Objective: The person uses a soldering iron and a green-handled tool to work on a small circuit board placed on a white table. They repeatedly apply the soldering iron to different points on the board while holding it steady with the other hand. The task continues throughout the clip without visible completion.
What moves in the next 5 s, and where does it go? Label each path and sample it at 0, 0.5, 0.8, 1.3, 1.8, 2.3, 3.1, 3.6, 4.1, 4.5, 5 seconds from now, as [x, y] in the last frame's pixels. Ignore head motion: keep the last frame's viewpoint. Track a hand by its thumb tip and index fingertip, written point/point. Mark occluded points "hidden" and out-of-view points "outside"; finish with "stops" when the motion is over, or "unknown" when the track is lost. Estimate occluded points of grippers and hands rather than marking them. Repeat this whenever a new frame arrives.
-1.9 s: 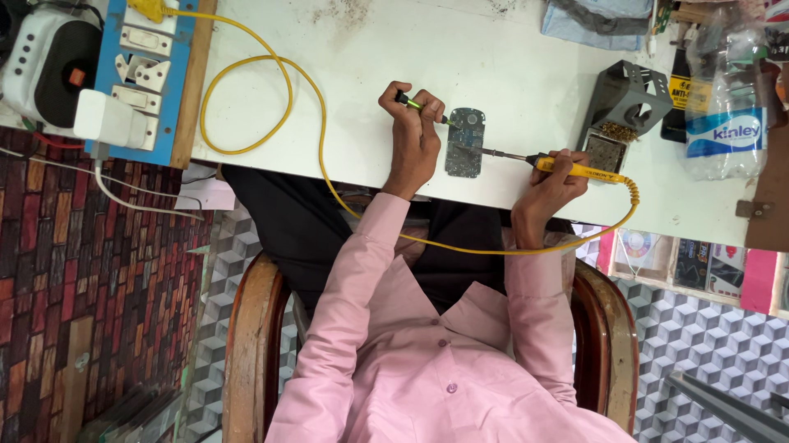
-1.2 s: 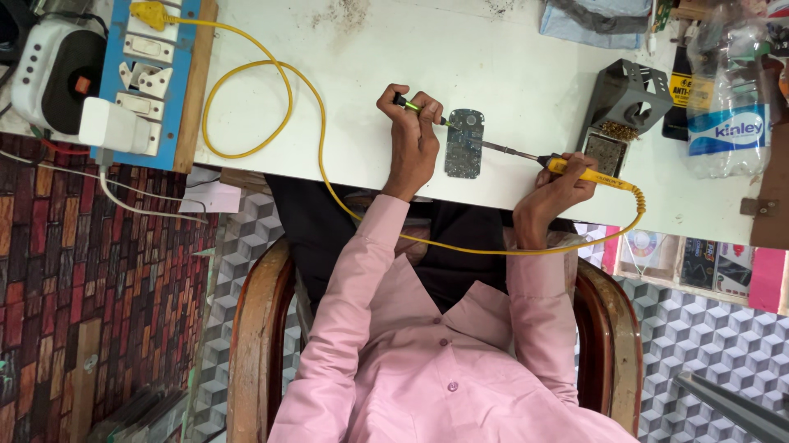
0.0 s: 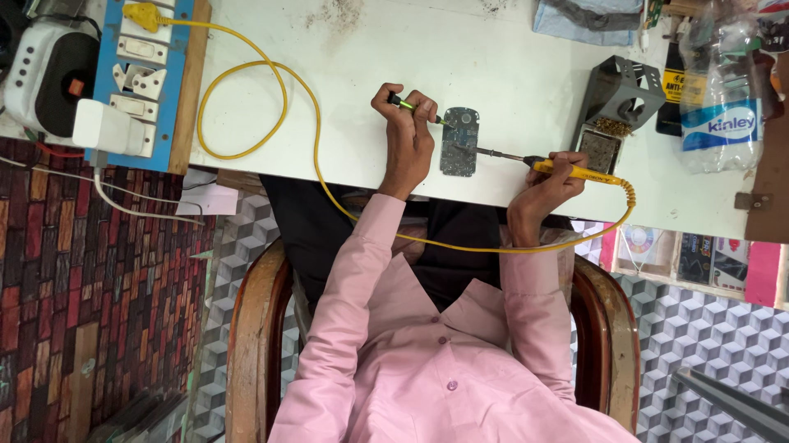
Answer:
yellow soldering iron: [550, 167] [549, 171] [547, 166] [560, 178] [555, 188] [562, 173] [557, 163] [559, 167] [557, 168] [556, 179] [556, 169]
green-handled tool: [418, 111] [417, 108] [416, 108] [417, 106] [416, 101] [421, 112] [437, 117] [424, 108] stops
left hand: [426, 99]/[409, 91] [424, 98]/[407, 88] [423, 98]/[408, 88] [424, 97]/[406, 87] [428, 94]/[416, 84] [430, 104]/[418, 91] [441, 101]/[426, 90] [429, 97]/[416, 84] [440, 104]/[426, 94] stops
right hand: [565, 153]/[557, 162] [564, 159]/[556, 165] [559, 153]/[553, 162] [574, 169]/[568, 174] [566, 178]/[560, 179] [576, 161]/[571, 165] [572, 149]/[565, 156] [572, 154]/[566, 161] [571, 154]/[566, 159] [576, 169]/[567, 173] [566, 156]/[558, 165]

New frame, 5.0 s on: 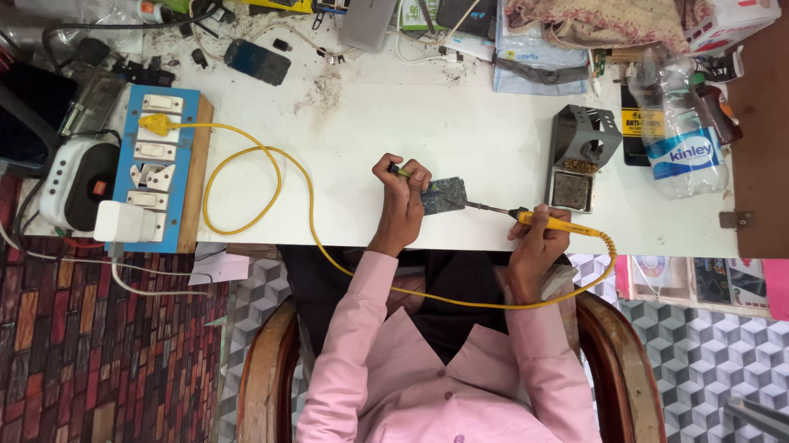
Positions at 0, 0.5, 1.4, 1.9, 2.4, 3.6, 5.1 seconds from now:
yellow soldering iron: [535, 219] [537, 204] [536, 202] [533, 199] [533, 196] [531, 207] [535, 210]
green-handled tool: [411, 177] [407, 182] [409, 178] [407, 180] [400, 189] [410, 171] [405, 168]
left hand: [417, 168]/[406, 165] [415, 174]/[402, 171] [413, 166]/[399, 163] [414, 172]/[401, 165] [398, 177]/[385, 173] [416, 159]/[402, 152] [409, 158]/[397, 148]
right hand: [542, 206]/[537, 215] [541, 191]/[540, 198] [540, 188]/[537, 194] [527, 184]/[529, 194] [528, 182]/[532, 188] [522, 197]/[527, 200] [544, 195]/[541, 207]

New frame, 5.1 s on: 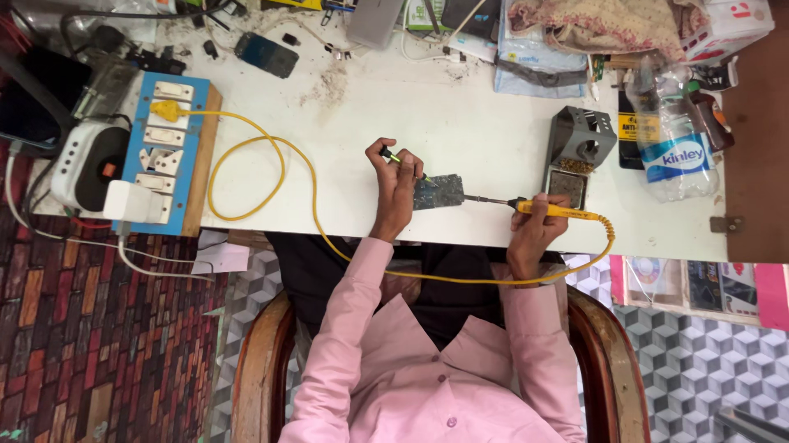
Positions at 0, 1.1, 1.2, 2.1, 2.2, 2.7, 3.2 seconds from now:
green-handled tool: [406, 165] [409, 171] [410, 170] [408, 169] [406, 169] [410, 162] [428, 151]
left hand: [410, 155]/[399, 145] [415, 159]/[401, 150] [415, 159]/[402, 150] [412, 157]/[396, 146] [409, 158]/[393, 143] [414, 149]/[399, 136] [430, 140]/[417, 125]
right hand: [541, 193]/[539, 205] [538, 190]/[535, 202] [537, 190]/[533, 200] [553, 199]/[549, 215] [551, 200]/[548, 215] [556, 195]/[553, 210] [525, 201]/[526, 214]

